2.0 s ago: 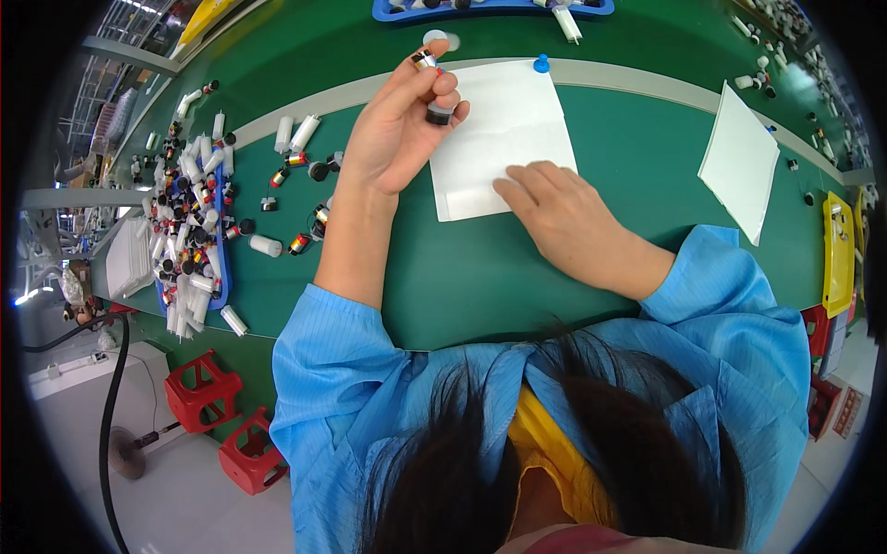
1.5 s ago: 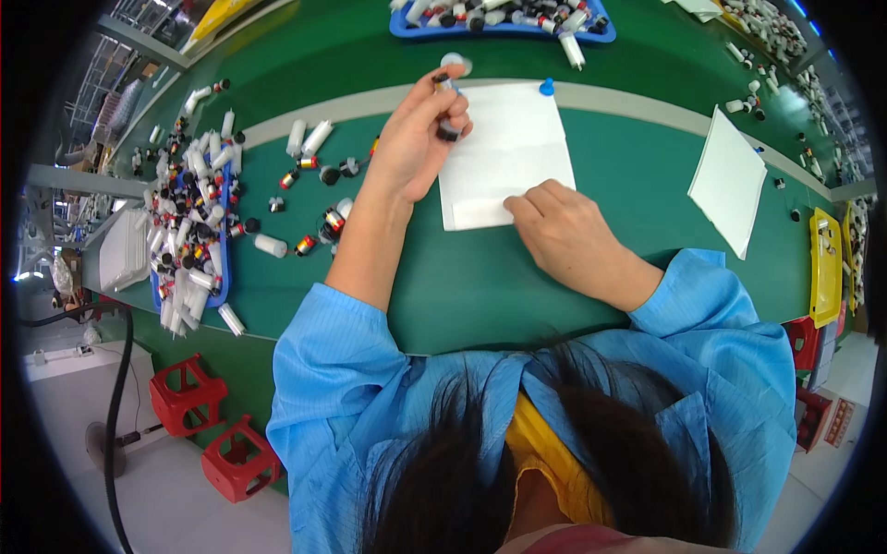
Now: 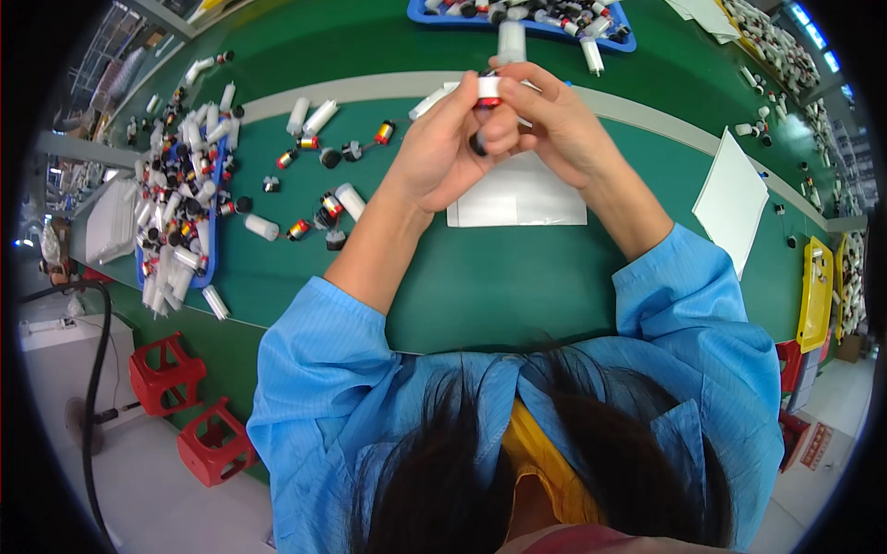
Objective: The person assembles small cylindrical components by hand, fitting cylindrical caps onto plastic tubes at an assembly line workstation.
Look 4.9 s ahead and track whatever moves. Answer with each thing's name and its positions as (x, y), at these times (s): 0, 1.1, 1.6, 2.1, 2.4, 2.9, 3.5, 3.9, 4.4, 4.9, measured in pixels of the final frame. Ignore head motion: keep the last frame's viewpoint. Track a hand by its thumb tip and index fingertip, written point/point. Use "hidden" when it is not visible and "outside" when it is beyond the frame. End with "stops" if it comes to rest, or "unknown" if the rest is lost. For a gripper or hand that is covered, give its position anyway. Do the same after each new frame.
wired white tube assembly with black cap: (308, 141) (311, 135) (324, 90) (451, 79) (469, 90) (482, 93) hidden hidden hidden hidden
wired white tube assembly with black cap: (287, 158) (287, 158) (287, 158) (287, 158) (287, 158) (287, 158) (287, 158) (275, 130) (392, 81) (473, 89)
left hand: (468, 72)/(513, 97) (313, 142)/(311, 129) (316, 93)/(311, 72) (442, 71)/(470, 64) (463, 79)/(492, 70) (460, 71)/(503, 70) (371, 99)/(369, 93) (277, 135)/(273, 125) (383, 84)/(389, 78) (464, 73)/(488, 78)
right hand: (502, 88)/(492, 77) (518, 110)/(514, 95) (527, 221)/(511, 201) (512, 136)/(504, 98) (495, 81)/(493, 58) (503, 81)/(502, 66) outside (490, 108)/(477, 91) (514, 216)/(497, 197) (527, 83)/(523, 67)

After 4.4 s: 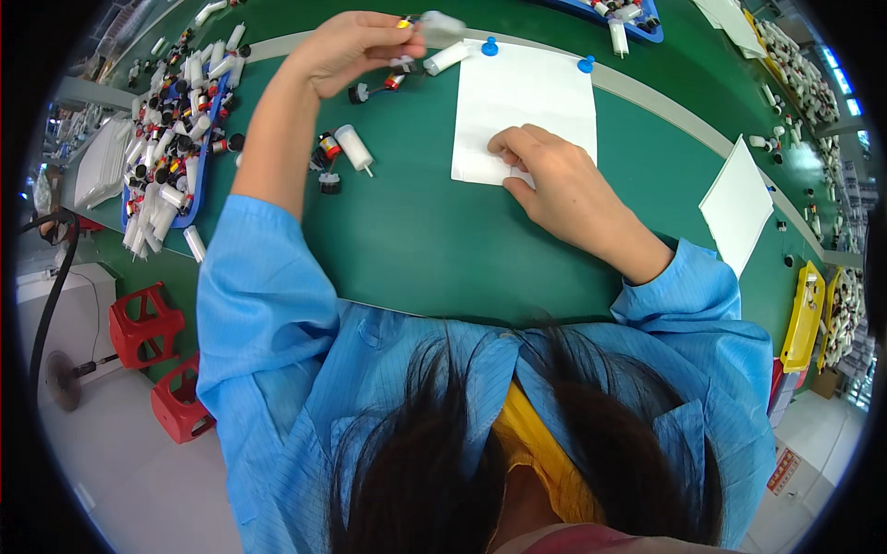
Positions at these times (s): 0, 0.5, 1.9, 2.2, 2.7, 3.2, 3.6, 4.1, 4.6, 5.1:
wired white tube assembly with black cap: (409, 26) (495, 38) hidden hidden hidden hidden hidden hidden hidden hidden
wired white tube assembly with black cap: (396, 79) (396, 79) (396, 79) (385, 71) (437, 31) (475, 14) (497, 19) (493, 38) hidden hidden
wired white tube assembly with black cap: (330, 144) (330, 144) (330, 144) (330, 144) (330, 144) (330, 144) (330, 144) (330, 144) (330, 144) (350, 94)
left hand: (399, 31)/(405, 28) (487, 25)/(511, 34) (411, 57)/(403, 51) (391, 76)/(386, 60) (438, 32)/(452, 35) (471, 21)/(504, 13) (481, 25)/(517, 13) (477, 17)/(549, 55) (387, 77)/(387, 70) (361, 74)/(368, 76)
right hand: (519, 178)/(505, 156) (552, 43)/(549, 28) outside (530, 4)/outside (504, 182)/(495, 164) (526, 51)/(525, 25) (516, 24)/(520, 11) (519, 36)/(507, 16) outside (488, 61)/(482, 43)

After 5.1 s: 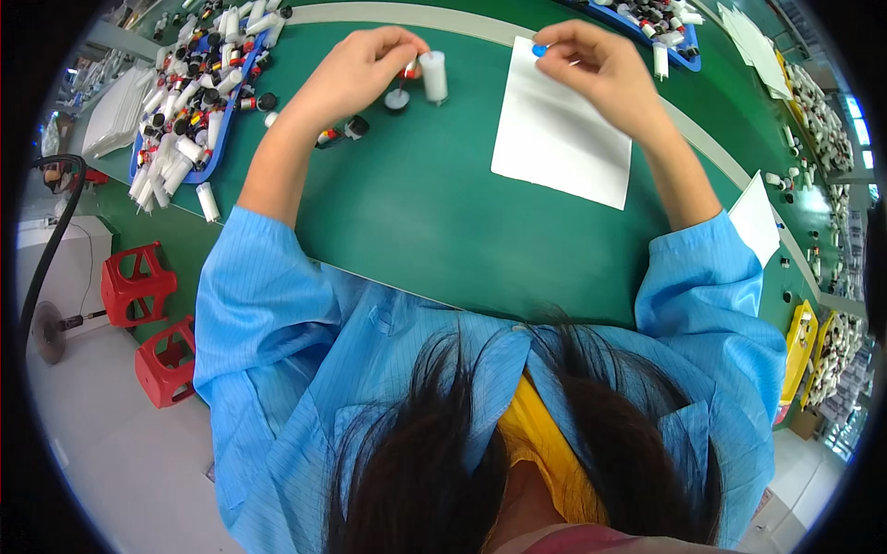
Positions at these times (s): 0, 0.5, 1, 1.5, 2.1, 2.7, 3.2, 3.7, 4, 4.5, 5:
wired white tube assembly with black cap: (413, 66) (376, 55) (398, 37) (516, 25) (551, 29) (550, 38) (660, 56) hidden hidden hidden hidden
white label sheet: (565, 132) (565, 132) (565, 132) (565, 132) (565, 132) (565, 132) (565, 132) (565, 132) (565, 132) (602, 213) (533, 211)
blue magnetic pin: (629, 84) (629, 84) (629, 84) (629, 84) (629, 84) (629, 84) (629, 84) (629, 84) (629, 84) (658, 113) (649, 102)
left hand: (415, 52)/(419, 56) (368, 61)/(376, 48) (395, 33)/(408, 44) (516, 23)/(525, 31) (543, 37)/(567, 24) (528, 19)/(580, 32) (570, 93)/(574, 85) (563, 152)/(578, 115) (559, 156)/(577, 115) (562, 196)/(597, 150) (587, 140)/(592, 127)
right hand: (545, 64)/(540, 45) (527, 133)/(518, 113) (529, 172)/(512, 142) (519, 183)/(517, 167) (581, 35)/(573, 17) (560, 35)/(557, 23) (636, 62)/(643, 34) (678, 5)/(688, 4) (643, 60)/(645, 49) (646, 106)/(649, 95) (565, 256)/(584, 229)

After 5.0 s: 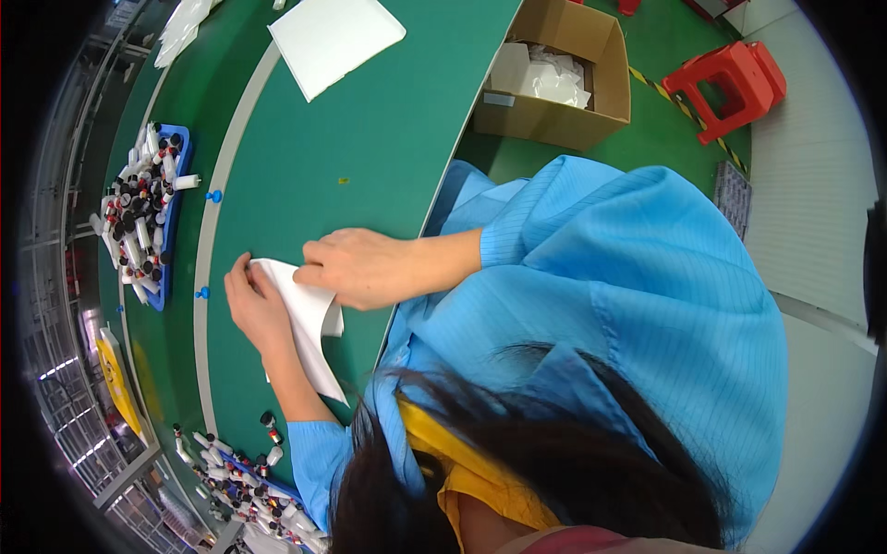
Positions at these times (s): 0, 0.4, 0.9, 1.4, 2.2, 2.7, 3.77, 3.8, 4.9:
white label sheet: (302, 321) (322, 270) (571, 73) (560, 67) hidden hidden hidden hidden hidden
stack of white label sheets: (335, 37) (335, 37) (335, 37) (337, 35) (319, 235) (290, 273) hidden hidden hidden
loose pile of white backing papers: (184, 31) (184, 31) (184, 31) (184, 31) (184, 31) (184, 31) (197, 40) (193, 44) (178, 73)
left hand: (254, 265)/(247, 256) (246, 235)/(242, 232) (221, 276)/(197, 273) (391, 85)/(364, 54) (215, 288)/(194, 292) (253, 236)/(235, 220) (242, 11)/(200, 17) (235, 16)/(193, 23) (182, 61)/(169, 81)
right hand: (334, 293)/(309, 278) (364, 193)/(332, 200) (602, 82)/(598, 81) (580, 59)/(581, 53) (375, 221)/(345, 228) (275, 200)/(260, 211) (201, 13)/outside (199, 16)/outside (174, 44)/(186, 42)

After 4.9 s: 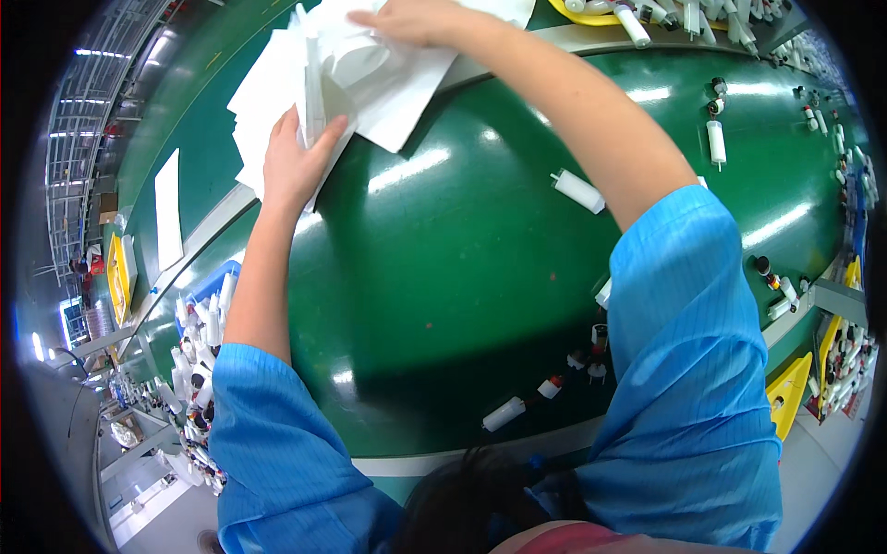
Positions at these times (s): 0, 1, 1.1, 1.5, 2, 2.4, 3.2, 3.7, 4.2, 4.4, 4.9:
loose pile of white backing papers: (333, 90) (302, 116) (304, 109) (310, 132) (291, 153) (310, 137) (404, 197) (564, 351) outside (633, 499) (634, 407)
green magnetic pin: hidden (491, 40) (496, 32) (507, 38) (521, 45) hidden hidden hidden hidden hidden hidden
left hand: (335, 123)/(304, 110) (442, 80)/(427, 31) (478, 59)/(468, 14) (464, 82)/(439, 47) (393, 110)/(361, 63) (266, 175)/(220, 191) (386, 237)/(334, 207) (458, 494)/(409, 479) outside (590, 543)/(610, 542) (567, 472)/(576, 458)
right hand: (351, 34)/(382, 29) (513, 29)/(514, 22) (491, 33)/(497, 29) (516, 35)/(529, 32) (532, 36)/(543, 36) (385, 10)/outside (405, 206)/(403, 180) (576, 460)/(600, 412) outside (621, 531)/(634, 518) (614, 433)/(618, 427)

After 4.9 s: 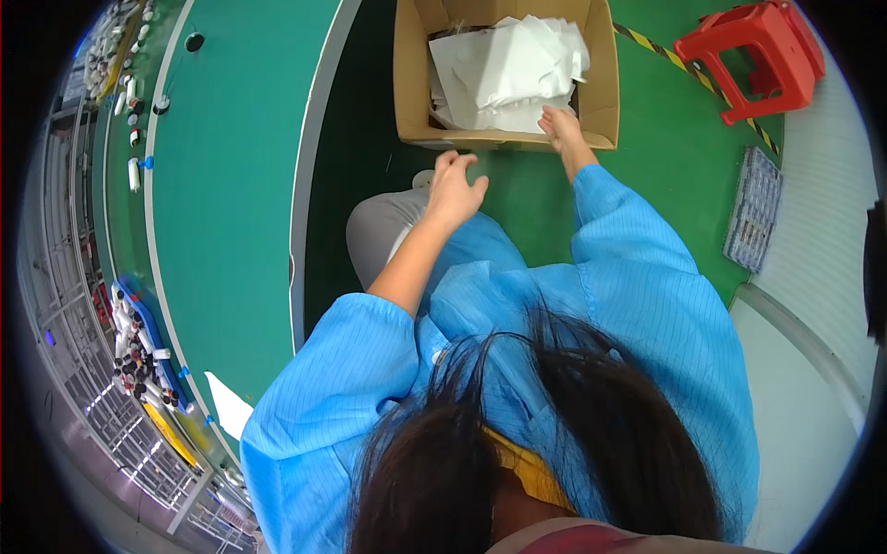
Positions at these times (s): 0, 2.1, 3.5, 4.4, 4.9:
blue magnetic pin: (211, 420) (211, 420) hidden (205, 399) (205, 397)
blue magnetic pin: (184, 371) (184, 371) hidden (173, 332) (183, 368)
left hand: (482, 175)/(468, 151) outside (194, 434)/(201, 433) (204, 400)/(206, 402) (205, 399)/(206, 402)
right hand: (543, 107)/(552, 104) (235, 473)/(207, 473) (201, 373)/(199, 370) (178, 334)/(176, 322) (181, 366)/(182, 355)

